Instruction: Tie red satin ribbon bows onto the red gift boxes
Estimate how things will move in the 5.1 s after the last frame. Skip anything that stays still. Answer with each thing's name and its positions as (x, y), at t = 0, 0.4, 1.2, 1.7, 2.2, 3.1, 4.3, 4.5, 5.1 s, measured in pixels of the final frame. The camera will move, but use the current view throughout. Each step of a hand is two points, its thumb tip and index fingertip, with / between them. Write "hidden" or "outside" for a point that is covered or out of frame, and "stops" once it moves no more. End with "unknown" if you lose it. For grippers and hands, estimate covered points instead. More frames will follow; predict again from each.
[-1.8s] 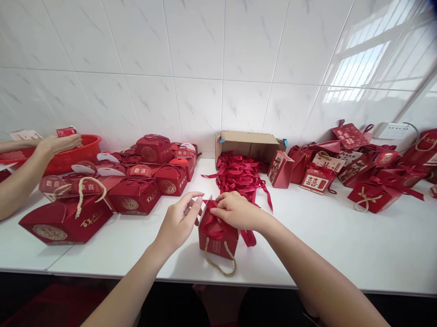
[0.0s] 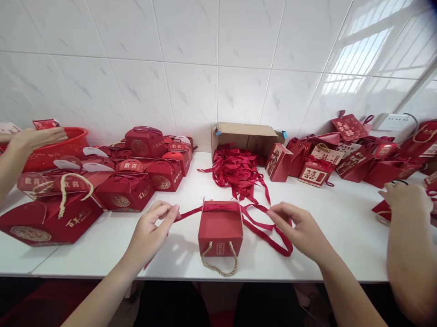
red satin ribbon: (221, 207) (220, 207) (220, 207) (219, 210) (218, 213) (216, 185) (224, 214) stops
left hand: (180, 209)/(179, 222) (191, 221)/(194, 209) (158, 191)/(166, 197) (201, 157)/(205, 150) (201, 155)/(205, 157) (213, 164)/(214, 152) (176, 226)/(184, 216) (193, 213)/(195, 211) (219, 218)/(208, 207)
right hand: (270, 214)/(267, 220) (254, 207)/(245, 205) (273, 193)/(276, 196) (258, 164)/(259, 167) (266, 155)/(264, 162) (233, 173)/(221, 178) (292, 223)/(288, 224) (276, 213)/(271, 204) (237, 217)/(238, 199)

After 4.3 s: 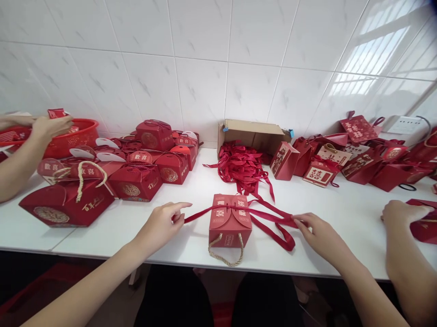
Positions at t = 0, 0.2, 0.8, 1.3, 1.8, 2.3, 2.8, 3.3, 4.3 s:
red gift box with gold rope handle: (230, 221) (229, 221) (230, 221) (231, 220) (231, 222) (233, 224) (233, 223) (230, 222) (228, 230)
red satin ribbon: (230, 207) (230, 206) (232, 208) (232, 208) (241, 206) (245, 206) (243, 197) (235, 202) (227, 204)
left hand: (184, 215)/(191, 206) (201, 202)/(203, 202) (226, 209)/(215, 199) (224, 213)/(202, 214) (234, 209)/(229, 203) (248, 216)/(243, 204) (233, 193)/(225, 201) (222, 200)/(213, 201) (225, 204)/(220, 208)
right hand: (295, 218)/(292, 220) (281, 207)/(276, 199) (244, 208)/(244, 193) (252, 207)/(266, 216) (255, 212)/(255, 215) (257, 196)/(266, 211) (249, 206)/(246, 199) (237, 205)/(231, 209) (226, 202)/(231, 215)

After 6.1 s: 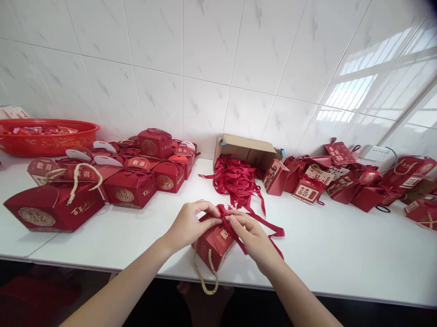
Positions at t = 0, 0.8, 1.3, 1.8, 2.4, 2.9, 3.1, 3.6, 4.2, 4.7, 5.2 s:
red gift box with gold rope handle: (215, 243) (219, 246) (218, 244) (219, 244) (219, 244) (222, 244) (222, 243) (221, 247) (221, 245) (223, 246) (224, 249)
red satin ribbon: (224, 215) (223, 225) (222, 233) (223, 232) (225, 225) (227, 226) (227, 225) (226, 225) (226, 223) (228, 226) (230, 230)
left hand: (221, 218)/(219, 219) (219, 219)/(220, 218) (213, 219)/(216, 222) (220, 224)/(215, 229) (232, 217)/(214, 218) (232, 224)/(215, 221) (232, 223)/(223, 222) (232, 224)/(224, 222) (234, 219)/(218, 219) (235, 225)/(220, 223) (234, 227)/(215, 226)
right hand: (228, 217)/(220, 222) (231, 220)/(228, 218) (236, 232)/(214, 235) (232, 232)/(215, 235) (235, 217)/(236, 210) (243, 212)/(253, 214) (244, 214)/(247, 210) (240, 218)/(234, 211) (237, 213)/(233, 214) (238, 206)/(242, 207) (241, 210)/(247, 209)

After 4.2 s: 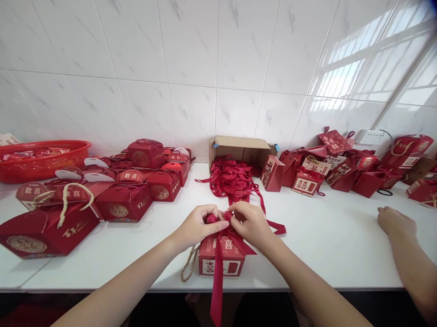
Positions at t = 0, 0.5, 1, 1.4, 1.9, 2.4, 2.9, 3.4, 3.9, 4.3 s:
red gift box with gold rope handle: (222, 252) (225, 253) (226, 256) (223, 262) (270, 220) (303, 190) stops
red satin ribbon: (224, 228) (227, 231) (230, 236) (224, 241) (272, 205) (308, 178) stops
red satin ribbon: (279, 229) (279, 229) (279, 229) (279, 229) (279, 229) (268, 225) (258, 233) (254, 226) (270, 224) (272, 223)
red gift box with red cord handle: (124, 202) (124, 202) (124, 202) (124, 202) (124, 202) (124, 202) (124, 202) (124, 202) (133, 203) (178, 225)
left hand: (229, 224)/(213, 226) (231, 230)/(216, 230) (230, 232)/(211, 234) (224, 236)/(212, 243) (223, 246)/(230, 238) (220, 272)/(229, 252) (208, 270)/(204, 282) (175, 244)/(177, 242) (140, 202)/(128, 196) (167, 236)/(178, 217)
right hand: (233, 217)/(229, 218) (234, 209)/(238, 210) (236, 214)/(243, 211) (251, 297)/(238, 216) unknown

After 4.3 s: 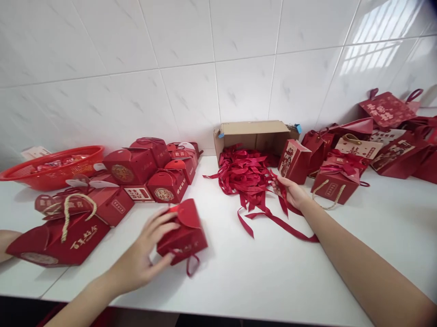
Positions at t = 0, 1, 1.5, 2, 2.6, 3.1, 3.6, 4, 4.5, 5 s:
red satin ribbon: (295, 229) (280, 204) (273, 192) (294, 224) (300, 234) (302, 236) (300, 236) (297, 235) (293, 233) (292, 234)
red gift box with red cord handle: (182, 232) (216, 223) (229, 220) (235, 210) stops

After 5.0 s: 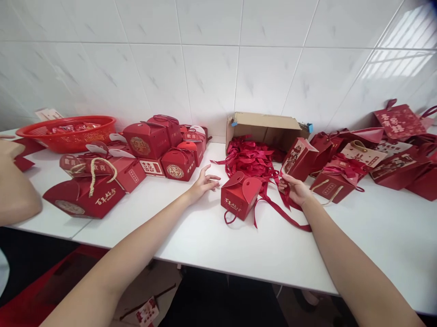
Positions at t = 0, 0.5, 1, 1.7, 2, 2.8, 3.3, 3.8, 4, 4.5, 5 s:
red satin ribbon: (288, 217) (290, 215) (290, 217) (289, 176) (274, 196) (277, 201) (279, 198) (279, 198) (280, 198) (281, 191) (270, 181)
red gift box with red cord handle: (240, 195) (240, 195) (240, 193) (241, 192) (241, 192) (241, 191) (241, 191) (241, 188) (241, 188) (254, 179) (240, 187)
left hand: (218, 183)/(212, 165) (222, 185)/(215, 167) (233, 189)/(234, 166) unknown
right hand: (281, 177)/(286, 177) (282, 174)/(284, 175) (283, 169)/(280, 171) (294, 136)/(294, 140) (261, 165)/(274, 170) (266, 168)/(276, 164) (264, 170)/(273, 165) (259, 171)/(269, 169) (258, 172)/(270, 170) (254, 150)/(246, 142) (288, 120)/(287, 114)

